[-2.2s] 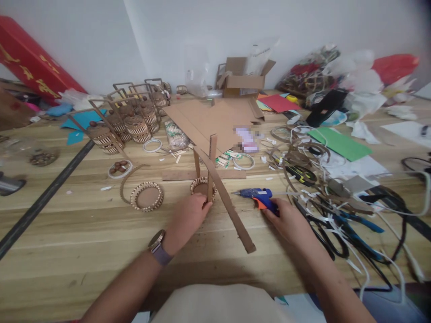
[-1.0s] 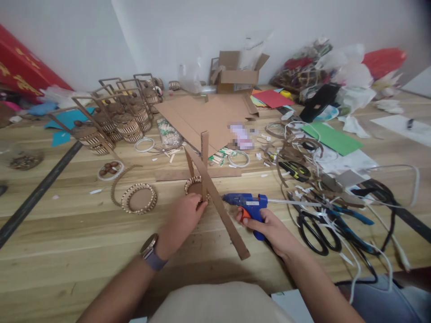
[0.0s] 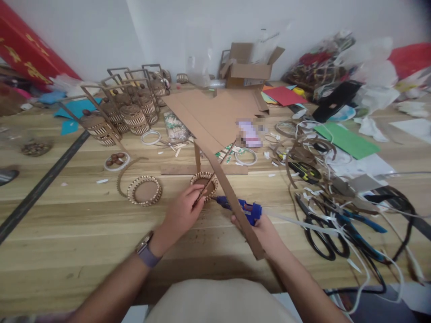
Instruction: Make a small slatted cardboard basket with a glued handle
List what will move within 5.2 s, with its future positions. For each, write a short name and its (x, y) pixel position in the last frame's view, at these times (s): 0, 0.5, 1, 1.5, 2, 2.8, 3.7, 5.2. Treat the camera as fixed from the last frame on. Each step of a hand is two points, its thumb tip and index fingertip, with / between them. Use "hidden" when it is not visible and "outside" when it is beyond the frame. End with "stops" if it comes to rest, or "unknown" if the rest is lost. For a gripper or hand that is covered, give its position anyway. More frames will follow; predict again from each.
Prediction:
short cardboard strip: (215, 174) (224, 176) (221, 177) (220, 177) (221, 176) (221, 178) (221, 177) (217, 176)
left hand: (201, 197)/(207, 196) (204, 199)/(207, 203) (204, 199)/(205, 205) (203, 199)/(204, 207) (203, 200)/(204, 207) (203, 200)/(203, 207) (202, 199)/(203, 207) (201, 198)/(199, 207)

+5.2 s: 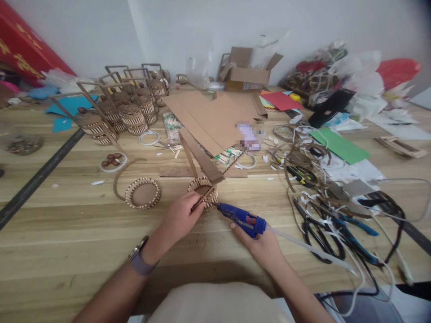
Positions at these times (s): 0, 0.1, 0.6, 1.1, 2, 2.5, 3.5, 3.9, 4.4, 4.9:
right hand: (231, 221)/(230, 218) (232, 221)/(230, 218) (231, 222)/(231, 222) (228, 224)/(231, 229) (227, 224)/(229, 227) (231, 226)/(234, 232) (229, 225)/(230, 226) (230, 224)/(233, 227) (229, 228)/(237, 236) (227, 227)/(236, 235)

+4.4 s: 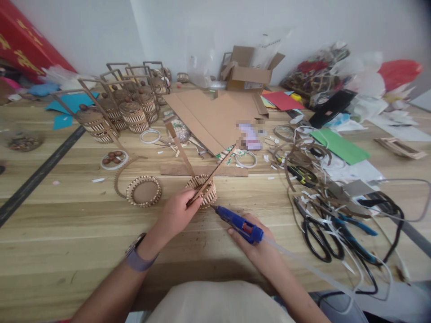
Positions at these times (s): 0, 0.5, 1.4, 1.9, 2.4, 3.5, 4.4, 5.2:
blue hot glue gun: (244, 226) (242, 225) (244, 223) (243, 224) (244, 222) (245, 224) (240, 220) (258, 201)
left hand: (200, 197)/(200, 205) (200, 197)/(199, 205) (200, 197)/(201, 204) (200, 197)/(200, 205) (200, 197)/(200, 205) (200, 198)/(200, 205) (200, 198)/(198, 207) (203, 198)/(207, 198)
right hand: (230, 226)/(237, 234) (228, 225)/(236, 233) (230, 223)/(236, 228) (229, 223)/(235, 230) (229, 222)/(234, 224) (228, 221)/(237, 228) (225, 218)/(235, 228) (254, 217)/(248, 211)

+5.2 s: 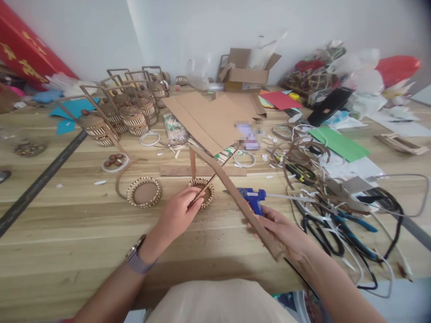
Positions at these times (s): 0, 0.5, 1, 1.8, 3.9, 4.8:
blue hot glue gun: (253, 198) (246, 206) stops
short cardboard strip: (213, 178) (269, 190) (259, 190) (225, 179) (222, 180) (221, 180)
left hand: (201, 197)/(206, 198) (229, 226)/(224, 239) (200, 215)/(202, 201) (208, 212)/(206, 207) (211, 211)/(212, 210) (212, 212)/(214, 207)
right hand: (252, 215)/(247, 210) (244, 222)/(240, 213) (224, 207)/(220, 211) (212, 201)/(207, 203) (211, 208)/(212, 212) (211, 207)/(214, 214)

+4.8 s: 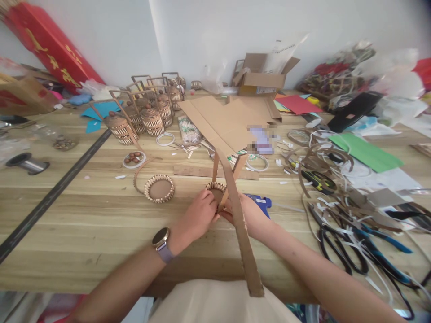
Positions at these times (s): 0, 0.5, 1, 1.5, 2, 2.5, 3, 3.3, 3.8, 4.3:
slatted cardboard basket with long handle strip: (215, 196) (215, 196) (217, 196) (216, 197) (214, 197) (213, 198) (205, 196) (205, 196) (210, 200) (211, 199)
short cardboard strip: (232, 182) (232, 182) (232, 184) (232, 174) (235, 178) (236, 177) (247, 171) (241, 170) (238, 175) (231, 168)
right hand: (221, 208)/(224, 215) (221, 208)/(225, 216) (223, 211)/(221, 211) (240, 187)/(235, 188) (236, 187)/(232, 191) (237, 186)/(232, 191) (242, 178)/(236, 178) (237, 178)/(230, 171) (237, 181)/(228, 169) (237, 175)/(227, 161)

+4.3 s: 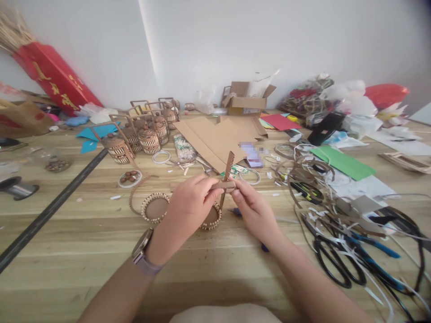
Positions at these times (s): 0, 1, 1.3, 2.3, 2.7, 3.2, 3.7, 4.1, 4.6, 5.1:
slatted cardboard basket with long handle strip: (209, 215) (212, 207) (213, 212) (203, 210) (205, 213) (205, 214) (203, 216) (202, 218) (203, 217) (205, 222)
short cardboard strip: (226, 184) (224, 180) (223, 180) (217, 194) (218, 199) (220, 202) (222, 202) (221, 204) (218, 195) (213, 191)
black-handled scissors: (332, 254) (332, 254) (332, 254) (356, 244) (290, 219) (266, 217) (301, 213) (305, 214) (313, 219) (313, 219)
left hand: (216, 189)/(217, 188) (225, 194)/(219, 194) (226, 195)/(225, 196) (214, 209)/(223, 210) (213, 216)/(224, 211) (215, 217)/(226, 217) (216, 217)/(227, 215) (219, 217)/(227, 212) (218, 215)/(222, 228) (204, 206)/(214, 216)
right hand: (232, 191)/(221, 177) (285, 207)/(282, 211) (295, 208)/(294, 213) (346, 247)/(336, 223) (280, 238)/(268, 213) (260, 224)/(250, 209) (305, 213)/(292, 207) (239, 203)/(233, 200) (218, 204)/(226, 215) (213, 199)/(225, 212)

